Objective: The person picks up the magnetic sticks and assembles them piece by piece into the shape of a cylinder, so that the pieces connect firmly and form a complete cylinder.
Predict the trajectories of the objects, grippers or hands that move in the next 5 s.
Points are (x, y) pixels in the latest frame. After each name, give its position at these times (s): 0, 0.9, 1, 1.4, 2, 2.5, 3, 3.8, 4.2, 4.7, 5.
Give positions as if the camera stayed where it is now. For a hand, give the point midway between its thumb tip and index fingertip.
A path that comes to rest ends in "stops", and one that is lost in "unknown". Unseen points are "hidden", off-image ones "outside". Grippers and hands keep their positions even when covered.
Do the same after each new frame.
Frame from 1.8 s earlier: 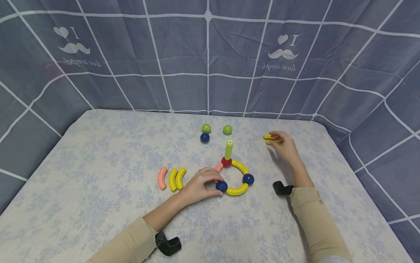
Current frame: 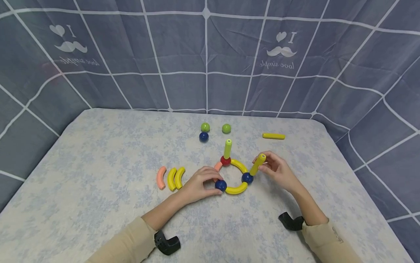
straight yellow magnetic stick: (258, 164) (255, 167) (254, 167) (254, 166) (248, 157) (242, 148) (238, 147) stops
left hand: (221, 188) (221, 188) (221, 188) (220, 183) (212, 164) (211, 167) (213, 170) (216, 176) stops
right hand: (256, 162) (249, 171) (247, 173) (243, 176) (237, 167) (234, 158) (231, 156) (238, 146) (267, 133) (270, 137) (269, 139)

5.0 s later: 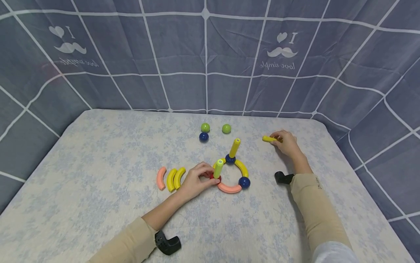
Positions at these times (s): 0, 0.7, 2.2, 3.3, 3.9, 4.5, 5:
straight yellow magnetic stick: (272, 140) (259, 148) (245, 178) stops
blue magnetic ball: (204, 137) (204, 137) (204, 137) (204, 137) (206, 136) (216, 145) (218, 150)
left hand: (216, 178) (216, 178) (214, 172) (205, 137) (207, 135) (216, 144) (219, 152)
right hand: (269, 139) (256, 145) (238, 187) (238, 188) (238, 188) (239, 183) (239, 183)

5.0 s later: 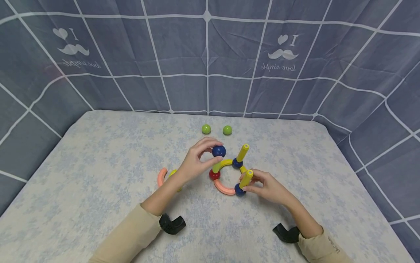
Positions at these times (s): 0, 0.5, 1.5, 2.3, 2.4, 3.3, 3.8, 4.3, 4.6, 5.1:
straight yellow magnetic stick: (243, 153) (243, 153) (234, 147) (224, 150) (224, 150) (224, 154) stops
straight yellow magnetic stick: (247, 179) (247, 179) (250, 169) (251, 157) stops
blue magnetic ball: (219, 151) (219, 151) (221, 156) (234, 164) (236, 165) (244, 168) stops
left hand: (220, 153) (219, 153) (216, 178) (227, 188) (229, 189) (215, 162) (206, 137) (205, 131) (207, 129) (213, 125)
right hand: (240, 185) (240, 185) (243, 178) (247, 168) (247, 167) (249, 172) (240, 182) (235, 182) stops

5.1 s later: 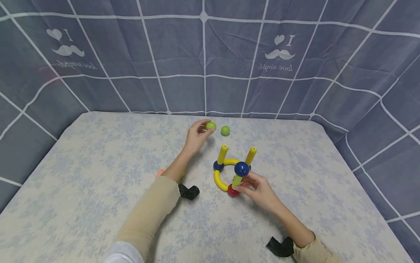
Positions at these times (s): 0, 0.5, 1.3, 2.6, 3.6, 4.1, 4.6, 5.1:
green magnetic ball: (211, 127) (226, 140) stops
curved yellow magnetic stick: (176, 180) (176, 180) (176, 180) (176, 180) (179, 181) (180, 185) (194, 175) (218, 167)
left hand: (210, 126) (225, 139) (225, 143) (187, 166) (181, 187) (180, 189) (195, 180) (220, 172)

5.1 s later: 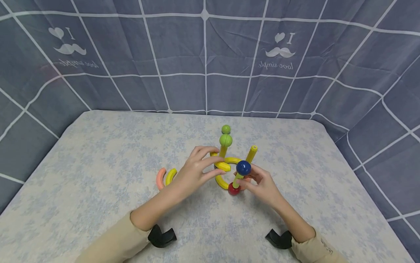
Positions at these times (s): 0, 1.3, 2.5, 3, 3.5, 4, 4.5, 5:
curved yellow magnetic stick: (220, 164) (228, 162) (232, 173) (230, 166) (230, 165) (228, 161) stops
left hand: (221, 169) (225, 164) (232, 176) (229, 167) (227, 164) (220, 144) (224, 145) (223, 144)
right hand: (235, 176) (233, 169) (235, 169) (233, 169) (232, 170) (231, 169) stops

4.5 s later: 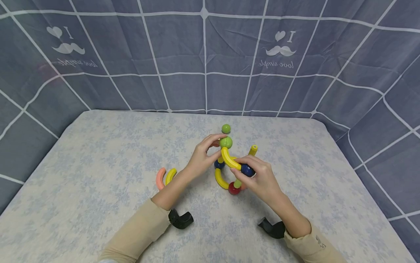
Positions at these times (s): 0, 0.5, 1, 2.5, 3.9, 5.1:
magnetic ring assembly with balls and green stick: (232, 177) (232, 176) (232, 176) (234, 183) (239, 183) (238, 183)
straight yellow magnetic stick: (221, 156) (221, 155) (222, 156) (222, 179) (236, 187) (236, 187)
straight yellow magnetic stick: (253, 151) (253, 151) (253, 151) (232, 153) (231, 157) (231, 156)
blue magnetic ball: (247, 169) (248, 168) (249, 168) (259, 162) (268, 154) (264, 153)
green magnetic ball: (226, 142) (226, 141) (226, 141) (225, 166) (242, 174) (241, 174)
curved yellow magnetic stick: (228, 161) (229, 160) (229, 160) (245, 172) (262, 172) (255, 175)
left hand: (224, 144) (223, 143) (223, 146) (220, 187) (235, 195) (225, 191)
right hand: (231, 168) (231, 166) (233, 167) (250, 167) (261, 163) (240, 176)

